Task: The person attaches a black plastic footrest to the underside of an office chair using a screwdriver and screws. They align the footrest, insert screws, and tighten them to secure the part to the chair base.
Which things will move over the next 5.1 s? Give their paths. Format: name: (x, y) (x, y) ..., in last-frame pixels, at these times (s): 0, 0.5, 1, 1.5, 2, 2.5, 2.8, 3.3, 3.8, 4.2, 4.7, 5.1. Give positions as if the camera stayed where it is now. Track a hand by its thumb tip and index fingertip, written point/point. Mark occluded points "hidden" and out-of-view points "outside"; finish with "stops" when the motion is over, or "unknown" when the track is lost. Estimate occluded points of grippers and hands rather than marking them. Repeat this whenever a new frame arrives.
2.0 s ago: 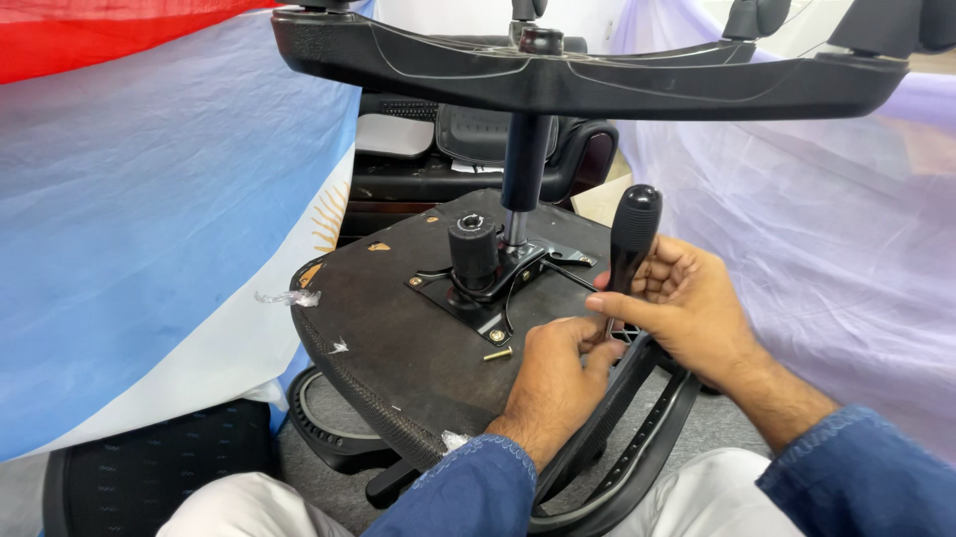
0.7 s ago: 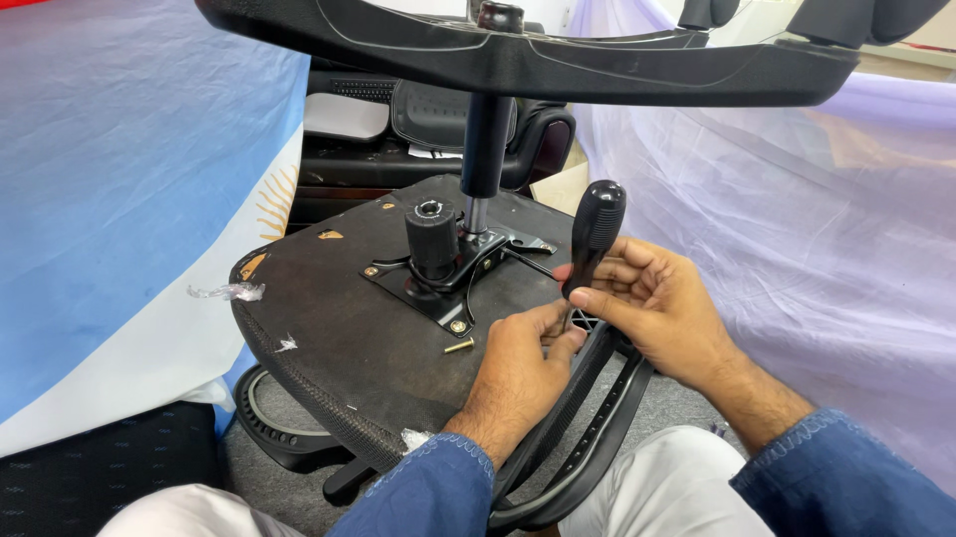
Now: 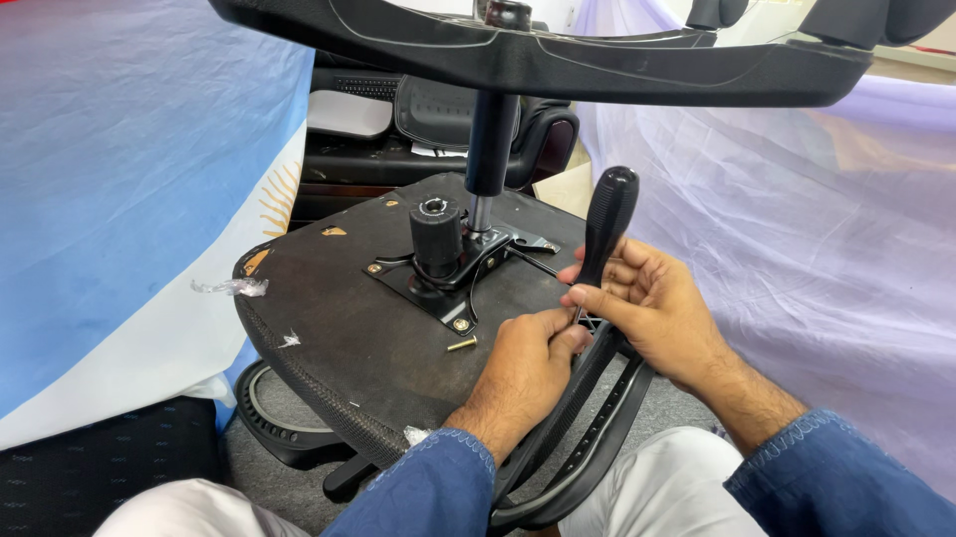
right hand: (580, 290)/(573, 258) (592, 289)/(574, 239) (587, 290)/(570, 239) (588, 282)/(563, 242) (589, 285)/(567, 232) (593, 300)/(573, 225) (586, 294)/(586, 242) (598, 297)/(569, 244) (577, 293)/(559, 240) (592, 295)/(576, 247) (592, 291)/(577, 245) (597, 287)/(574, 237)

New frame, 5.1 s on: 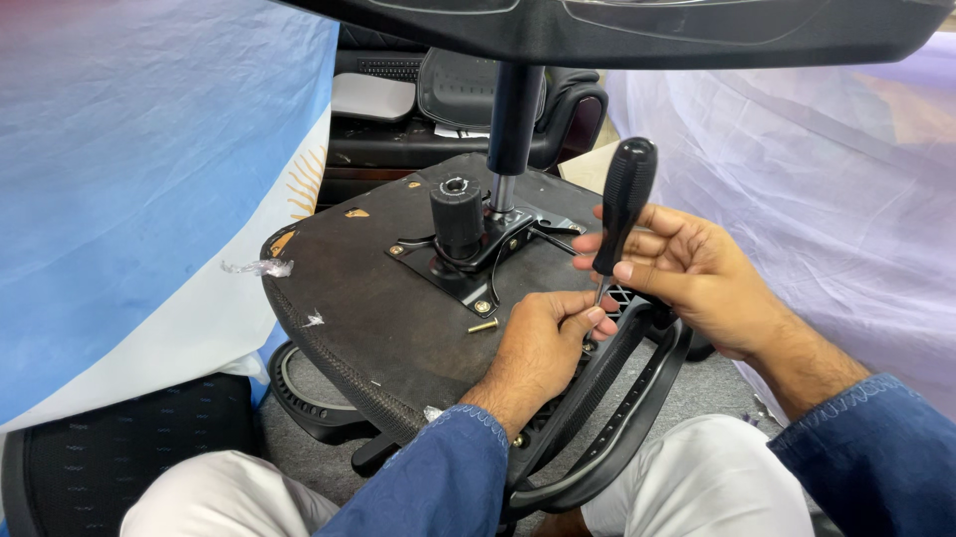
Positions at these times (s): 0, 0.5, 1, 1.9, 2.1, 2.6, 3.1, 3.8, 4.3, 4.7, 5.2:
black-handled screwdriver: (620, 213) (630, 214) (644, 219) (633, 215) (632, 216) (626, 216) (631, 216) (629, 216) (635, 218) (631, 213) (643, 218)
right hand: (621, 268)/(597, 216) (619, 263)/(599, 211) (613, 272)/(610, 231) (620, 269)/(600, 219) (613, 272)/(605, 217) (619, 267)/(597, 216) (614, 269)/(598, 212) (619, 276)/(600, 215) (620, 276)/(615, 222) (627, 273)/(605, 220) (629, 272)/(610, 210)

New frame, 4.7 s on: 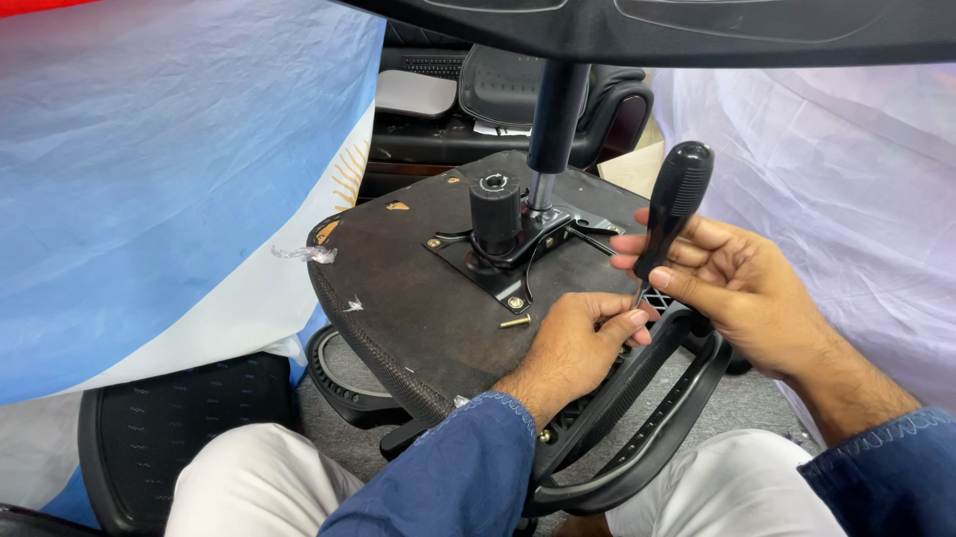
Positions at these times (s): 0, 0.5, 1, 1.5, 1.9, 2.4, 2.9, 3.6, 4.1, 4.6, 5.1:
black-handled screwdriver: (668, 216) (681, 221) (676, 216) (654, 225) (672, 168) (594, 227) (613, 238) (611, 256) (593, 277) (591, 295) (574, 290)
brass screw: (515, 321) (515, 321) (515, 321) (515, 321) (526, 316) (576, 273) (610, 275) (622, 292) (616, 320) (608, 328) hidden
black plastic loop-shaped footrest: (638, 385) (638, 385) (638, 385) (638, 385) (638, 385) (638, 385) (639, 387) (526, 412) (516, 417) (493, 397) (489, 393)
left hand: (643, 319)/(655, 314) (643, 319)/(656, 316) (643, 309)/(653, 303) (612, 310)/(629, 294) (530, 325)/(521, 318) (582, 280)/(575, 283) (615, 411)/(585, 339) (468, 427)/(491, 350) (611, 335)/(585, 303) (637, 381)/(590, 363) (574, 328)/(555, 350)
right hand: (662, 277)/(640, 223) (665, 276)/(646, 213) (659, 271)/(651, 224) (638, 280)/(636, 234) (666, 216)/(652, 185) (584, 261)/(602, 291) (613, 278)/(615, 276) (630, 300)/(628, 291) (613, 318)/(608, 312) (615, 333)/(600, 322) (589, 340)/(588, 328)

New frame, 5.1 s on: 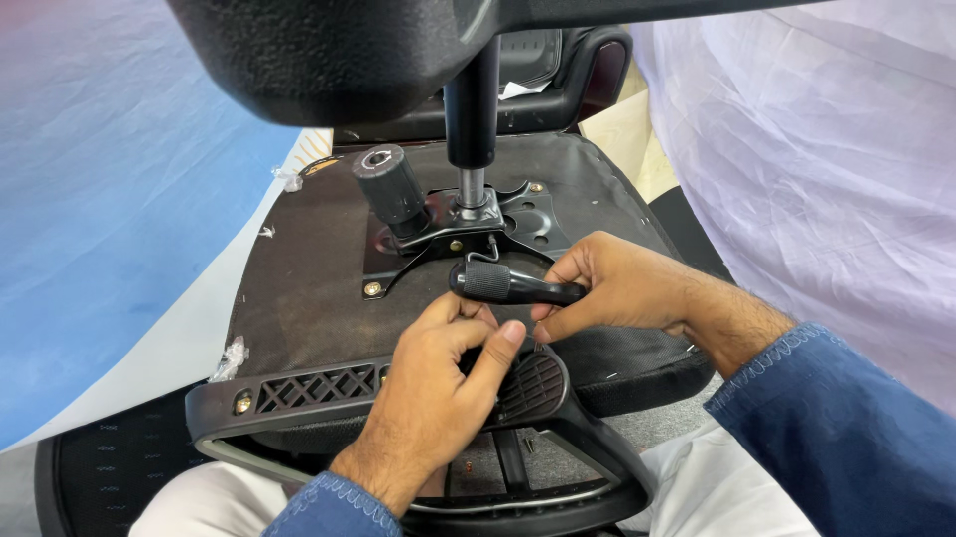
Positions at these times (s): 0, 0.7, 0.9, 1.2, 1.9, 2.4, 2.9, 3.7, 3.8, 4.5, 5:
black-handled screwdriver: (523, 286) (494, 306) (493, 304) (510, 302) (494, 302) (492, 312) (494, 306) (488, 335) (487, 336) (498, 291) (540, 200)
black plastic loop-shaped footrest: (411, 421) (395, 414) (390, 417) (386, 419) (381, 420) (382, 419) (379, 422) stops
left hand: (515, 333)/(502, 357) (472, 347)/(481, 345) (464, 345)/(477, 333) (416, 382)/(421, 310) (443, 416)/(446, 339) (428, 415)/(448, 351) (450, 415)/(449, 348) (453, 417)/(454, 308) (457, 417)/(452, 299) (414, 347)/(433, 313) (526, 379)/(501, 356)
right hand: (540, 342)/(542, 327) (513, 367)/(516, 351) (512, 362)/(513, 349) (532, 351)/(527, 344) (522, 340)/(520, 347) (516, 356)/(519, 363) (518, 347)/(513, 346) (521, 381)/(516, 366) (523, 380)/(521, 368) (515, 323)/(524, 334) (531, 264)/(512, 235)

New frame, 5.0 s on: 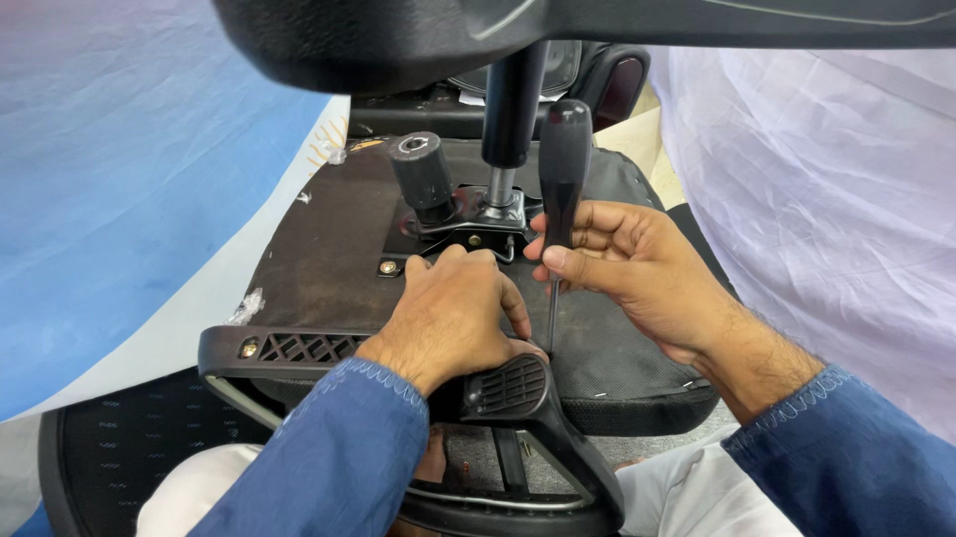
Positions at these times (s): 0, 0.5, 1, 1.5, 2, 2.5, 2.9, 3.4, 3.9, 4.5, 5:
black-handled screwdriver: (562, 194) (582, 193) (553, 199) (551, 203) (551, 203) (548, 213) (554, 200) (514, 204) (547, 221) (558, 212) (555, 203)
left hand: (536, 369)/(512, 346) (521, 321)/(539, 306) (517, 318)/(526, 305) (518, 319)/(524, 303) (515, 322)/(523, 309) (514, 323)/(519, 309) (542, 330)/(528, 300) (532, 314)/(538, 305) (536, 318)/(544, 312) (541, 314)/(548, 305) (539, 313)/(548, 306)
right hand: (550, 255)/(531, 227) (563, 257)/(540, 228) (543, 266)/(519, 237) (540, 269)/(514, 242) (540, 269)/(514, 244) (540, 275)/(512, 251) (545, 277)/(520, 246) (544, 277)/(508, 205) (549, 281)/(508, 223) (532, 277)/(513, 230) (534, 261)/(514, 202)

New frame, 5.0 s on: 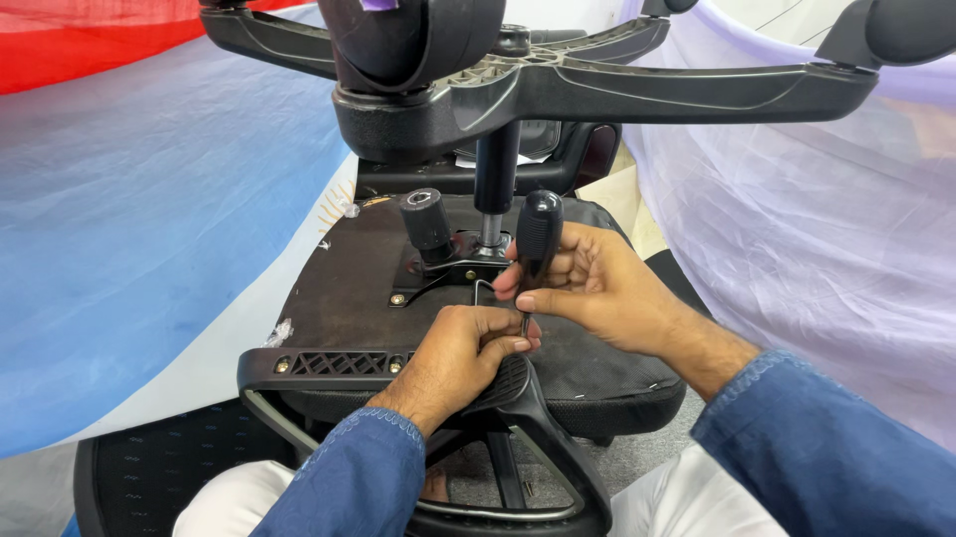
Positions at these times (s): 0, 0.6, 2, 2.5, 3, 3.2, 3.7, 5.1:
black-handled screwdriver: (535, 251) (527, 252) (518, 264) (515, 256) (530, 255) (527, 260) (519, 257) (530, 255)
left hand: (527, 342)/(535, 337) (527, 348)/(532, 347) (523, 359)/(520, 355) (526, 352)/(522, 352) (526, 353)/(506, 359) (527, 351)/(505, 360) (521, 355)/(526, 345) (530, 347)/(530, 343)
right hand: (518, 298)/(501, 250) (515, 304)/(501, 250) (520, 307)/(483, 259) (519, 298)/(493, 246) (523, 304)/(504, 252) (530, 303)/(499, 248) (508, 312)/(496, 252) (520, 302)/(508, 243)

